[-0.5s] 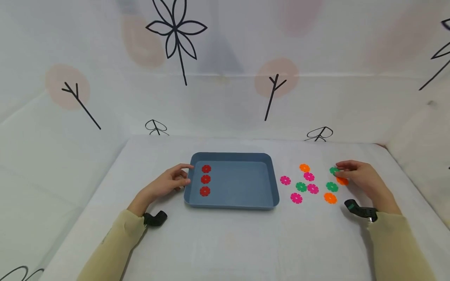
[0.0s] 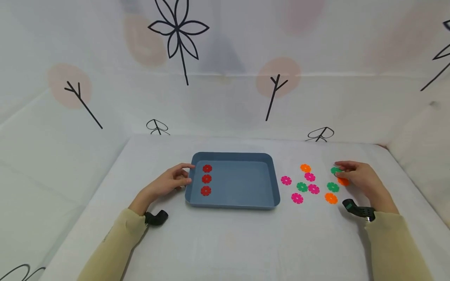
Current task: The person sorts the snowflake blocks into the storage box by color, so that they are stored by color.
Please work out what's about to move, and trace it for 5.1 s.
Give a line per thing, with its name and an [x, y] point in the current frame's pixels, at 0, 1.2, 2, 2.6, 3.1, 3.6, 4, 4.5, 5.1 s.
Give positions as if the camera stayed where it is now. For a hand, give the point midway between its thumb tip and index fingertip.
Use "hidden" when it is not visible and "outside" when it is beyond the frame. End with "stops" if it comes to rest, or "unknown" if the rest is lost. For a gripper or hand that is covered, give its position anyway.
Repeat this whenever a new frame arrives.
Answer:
green snowflake block: [336, 170] [334, 169] [324, 158] [288, 156] [259, 159] [238, 166] [227, 169] [224, 169] [223, 170]
right hand: [344, 170] [347, 164] [334, 154] [298, 154] [268, 156] [244, 163] [233, 166] stops

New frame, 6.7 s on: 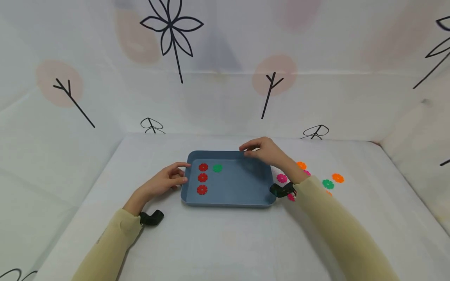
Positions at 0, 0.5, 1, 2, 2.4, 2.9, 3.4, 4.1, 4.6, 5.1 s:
green snowflake block: [298, 184] [298, 184] [298, 184] [298, 183] [298, 183] [301, 184] [300, 178] [284, 159] [265, 157] [246, 159]
right hand: [249, 152] [286, 162] [303, 182] [302, 186] [303, 187] [306, 186] [309, 178] [294, 160] [274, 157] [254, 157]

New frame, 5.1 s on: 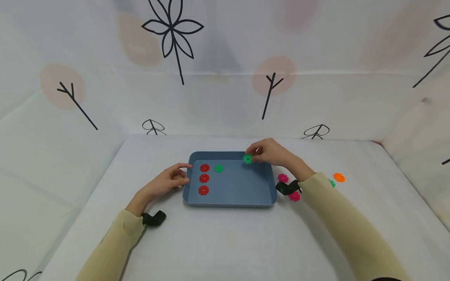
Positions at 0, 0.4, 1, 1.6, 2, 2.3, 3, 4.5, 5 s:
green snowflake block: [247, 159] [236, 164] [221, 176] [220, 177] stops
right hand: [255, 158] [243, 163] [228, 174] [227, 175] [227, 176] [226, 176] [226, 177] [268, 159] [322, 169]

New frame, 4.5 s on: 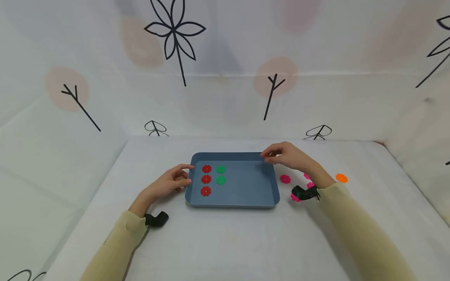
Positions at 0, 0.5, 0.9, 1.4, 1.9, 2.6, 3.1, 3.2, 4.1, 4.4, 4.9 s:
green snowflake block: [332, 184] [332, 184] [332, 184] [331, 184] [331, 184] [333, 184] [334, 184] [334, 184] [325, 177] [305, 175] [274, 168]
right hand: [270, 160] [324, 169] [337, 180] [336, 184] [336, 184] [336, 184] [339, 184] [339, 184] [333, 176] [316, 174] [282, 167]

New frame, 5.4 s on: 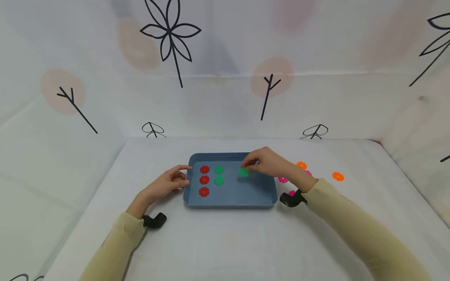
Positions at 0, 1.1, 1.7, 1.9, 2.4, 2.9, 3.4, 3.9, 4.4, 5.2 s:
green snowflake block: [244, 172] [220, 190] stops
right hand: [250, 170] [226, 189] [226, 189] [226, 189] [226, 190] [230, 181] [257, 164] [310, 172] [334, 185] [333, 191]

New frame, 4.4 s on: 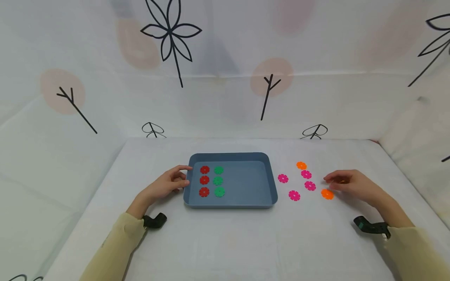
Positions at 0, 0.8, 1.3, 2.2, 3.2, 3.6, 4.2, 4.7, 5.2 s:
orange snowflake block: [328, 194] [326, 193] [326, 193] [329, 192] [321, 185] [308, 178] [278, 164] [253, 161] [239, 165]
right hand: [333, 185] [333, 191] [334, 192] [335, 192] [328, 182] [316, 175] [285, 163] [260, 159] [245, 163]

